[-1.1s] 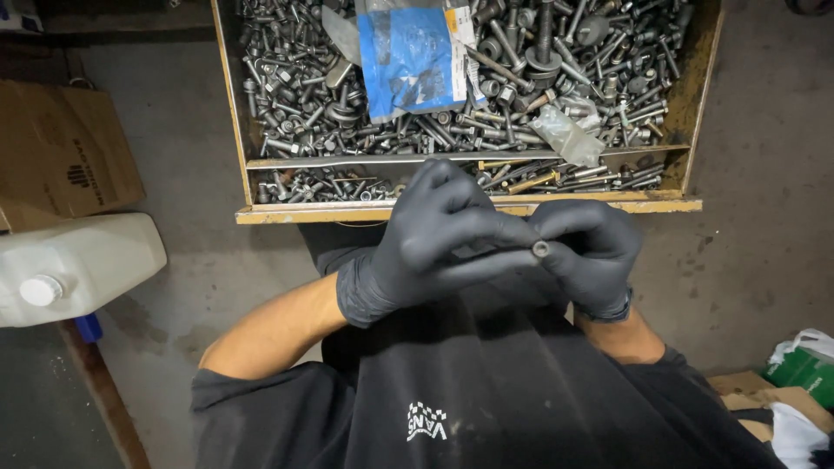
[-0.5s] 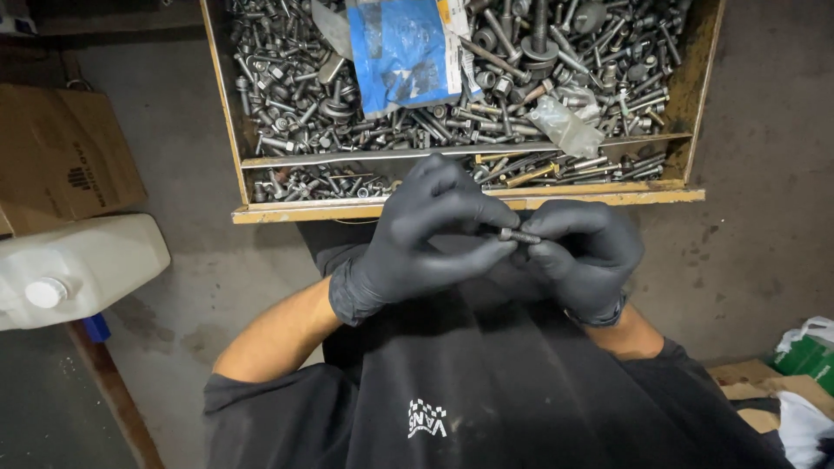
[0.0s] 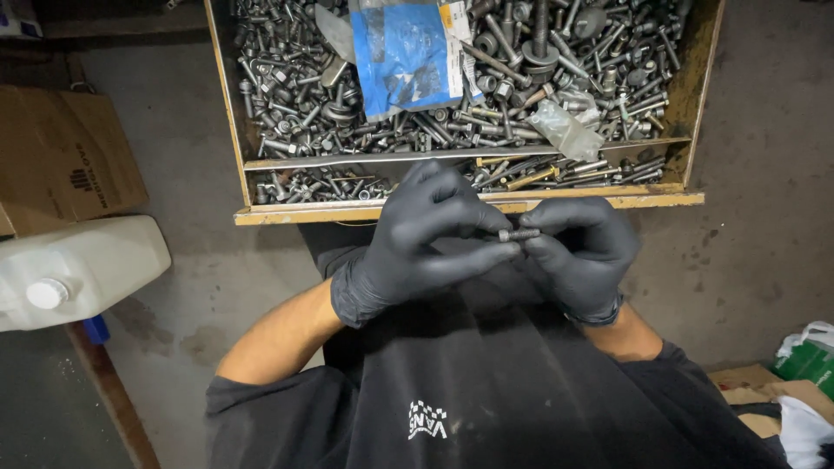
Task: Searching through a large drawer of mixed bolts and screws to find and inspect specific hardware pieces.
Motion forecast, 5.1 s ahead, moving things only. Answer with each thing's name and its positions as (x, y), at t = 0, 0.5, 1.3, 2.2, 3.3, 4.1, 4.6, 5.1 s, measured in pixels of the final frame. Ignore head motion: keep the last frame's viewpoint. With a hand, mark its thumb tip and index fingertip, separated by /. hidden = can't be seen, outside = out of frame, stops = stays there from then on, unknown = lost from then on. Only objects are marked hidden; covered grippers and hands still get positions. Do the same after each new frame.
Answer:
short dark socket-head bolt: (519, 234) (518, 233) (518, 234) (524, 221) (528, 223) (492, 183) (471, 113) (449, 62)
left hand: (520, 247)/(503, 223) (513, 245)/(503, 220) (521, 237)/(520, 218) (528, 226)/(520, 209) (524, 224)/(498, 214) (487, 187)/(483, 164) outside outside
right hand: (529, 237)/(541, 219) (526, 233)/(536, 216) (521, 236)/(511, 227) (535, 227)/(546, 207) (537, 226)/(545, 210) (500, 185)/(509, 163) (470, 119)/(476, 96) (450, 68)/(451, 48)

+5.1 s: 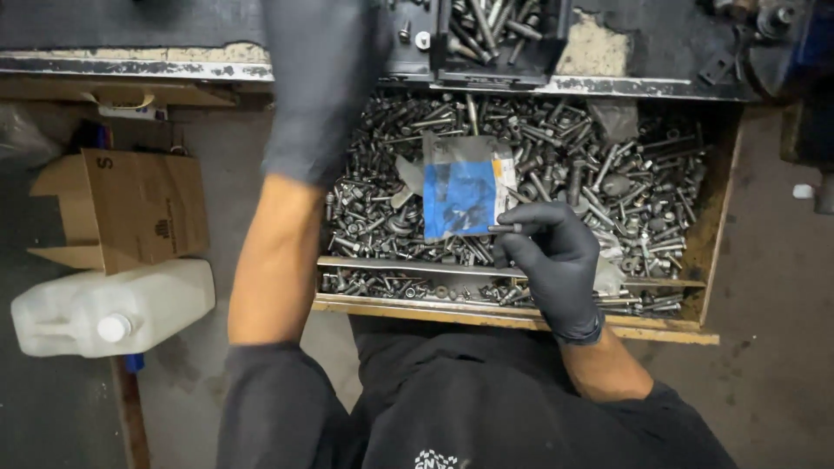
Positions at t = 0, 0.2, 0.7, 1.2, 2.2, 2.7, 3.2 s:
short dark socket-head bolt: (506, 228) (521, 241) (554, 410) (570, 438) (565, 412) (502, 205) hidden
long silver bolt: hidden hidden (476, 415) (497, 465) (495, 436) hidden hidden
left hand: (354, 1)/(366, 8) (394, 169)/(399, 151) (433, 425)/(442, 396) outside/(464, 438) (460, 451)/(464, 421) (397, 46)/(362, 10) (370, 200)/(362, 183)
right hand: (506, 233)/(509, 218) (523, 245)/(526, 234) (553, 416)/(567, 399) (565, 440)/(582, 424) (561, 415)/(569, 399) (500, 216)/(512, 200) (437, 59)/(466, 33)

